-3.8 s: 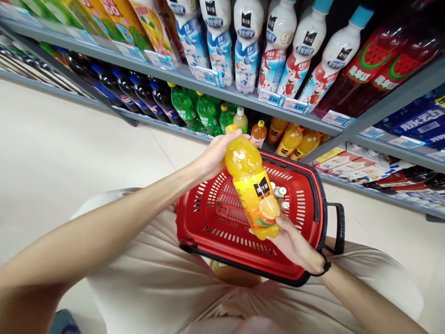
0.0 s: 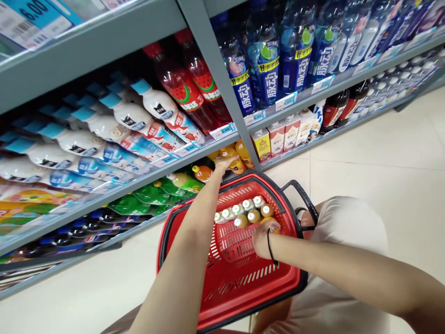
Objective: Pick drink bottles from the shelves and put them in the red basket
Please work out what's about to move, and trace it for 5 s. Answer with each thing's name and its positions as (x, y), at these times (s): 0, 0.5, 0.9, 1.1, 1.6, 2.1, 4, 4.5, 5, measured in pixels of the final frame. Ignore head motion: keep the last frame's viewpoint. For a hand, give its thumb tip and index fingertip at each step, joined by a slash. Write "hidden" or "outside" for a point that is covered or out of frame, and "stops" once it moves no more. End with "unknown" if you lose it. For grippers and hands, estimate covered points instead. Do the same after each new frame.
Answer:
large orange juice bottle with yellow label: (232, 161) (224, 164) (205, 176) (180, 184) (171, 258) (191, 257) (171, 270) (157, 282) (167, 278)
left hand: (242, 150)/(236, 154) (231, 167)/(222, 165) (217, 185)/(199, 167) (191, 194)/(174, 177) (97, 248)/(146, 222) (144, 295)/(167, 242) (99, 267)/(143, 223) (106, 285)/(121, 239) (115, 272)/(146, 223)

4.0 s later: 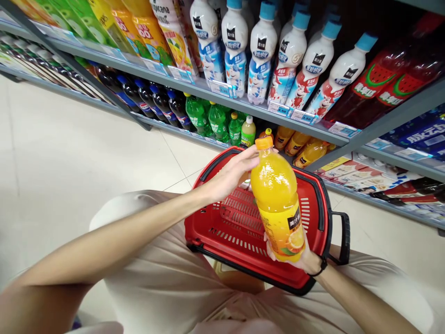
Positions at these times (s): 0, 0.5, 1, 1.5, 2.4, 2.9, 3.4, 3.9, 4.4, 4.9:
large orange juice bottle with yellow label: (277, 202) (277, 203) (274, 206) (281, 222) (260, 193) stops
left hand: (263, 158)/(275, 150) (270, 177)/(284, 152) (275, 173)/(283, 152) (276, 199)/(297, 170) (256, 135)/(265, 142) (249, 141)/(253, 150) (260, 149)/(264, 153) (252, 142)/(265, 151) (249, 144)/(255, 153) (249, 150)/(252, 155)
right hand: (297, 218)/(269, 237) (299, 221)/(267, 237) (292, 218)/(268, 237) (271, 237)/(261, 259) (282, 221)/(271, 213) (279, 223)/(282, 202) (286, 211)/(269, 210) (288, 229)/(286, 209) (277, 230)/(284, 206) (270, 235)/(284, 207)

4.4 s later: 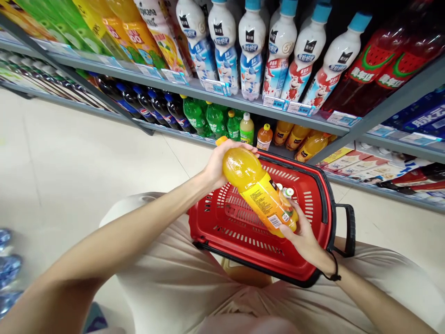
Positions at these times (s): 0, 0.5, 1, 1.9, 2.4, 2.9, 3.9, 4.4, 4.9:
large orange juice bottle with yellow label: (259, 189) (258, 191) (259, 194) (255, 203) (258, 197) (257, 197) (257, 202) (265, 215) (267, 207)
left hand: (243, 140)/(250, 148) (244, 146)/(247, 151) (252, 158)/(255, 163) (245, 157)/(249, 161) (238, 139)/(241, 142) (243, 143)/(247, 148) (268, 199)/(269, 194) (262, 166)/(264, 168) (261, 149)/(267, 156)
right hand: (279, 224)/(285, 200) (272, 229)/(285, 201) (265, 227)/(283, 197) (283, 207)/(258, 232) (298, 213)/(262, 227) (281, 231)/(277, 208) (282, 210)/(269, 199) (283, 211)/(254, 227) (288, 214)/(269, 220)

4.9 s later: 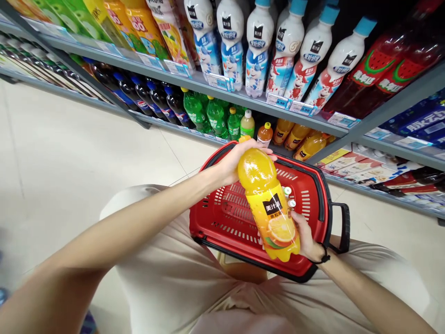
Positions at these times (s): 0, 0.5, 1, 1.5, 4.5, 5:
large orange juice bottle with yellow label: (268, 202) (266, 199) (263, 195) (266, 199) (286, 213) (291, 217)
left hand: (264, 145)/(270, 152) (261, 147)/(262, 155) (264, 150)/(269, 157) (272, 183)/(269, 185) (326, 147)/(320, 143) unknown
right hand: (289, 210)/(268, 216) (284, 218)/(274, 211) (268, 224)/(274, 200) (262, 226)/(271, 197) (271, 221)/(266, 215) unknown

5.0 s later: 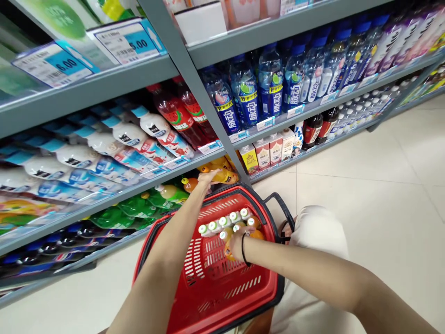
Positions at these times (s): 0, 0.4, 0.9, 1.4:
large orange juice bottle with yellow label: (233, 250) (232, 254) (231, 260) hidden
large orange juice bottle with yellow label: (215, 177) (194, 187) (110, 240) (184, 263)

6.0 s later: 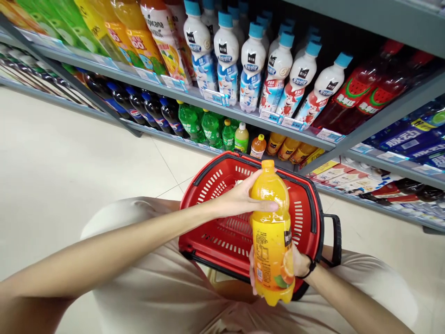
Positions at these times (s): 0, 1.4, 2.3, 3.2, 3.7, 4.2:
large orange juice bottle with yellow label: (272, 236) (261, 192) (263, 187) (265, 187) (260, 190) (271, 191)
left hand: (279, 207)/(277, 176) (250, 140)/(253, 146) (241, 140)/(252, 148) (250, 149)/(256, 138) (254, 148)/(255, 142) (251, 146)/(259, 143)
right hand: (277, 229)/(252, 256) (289, 228)/(276, 206) (279, 222)/(296, 200) (298, 207)/(270, 215) unknown

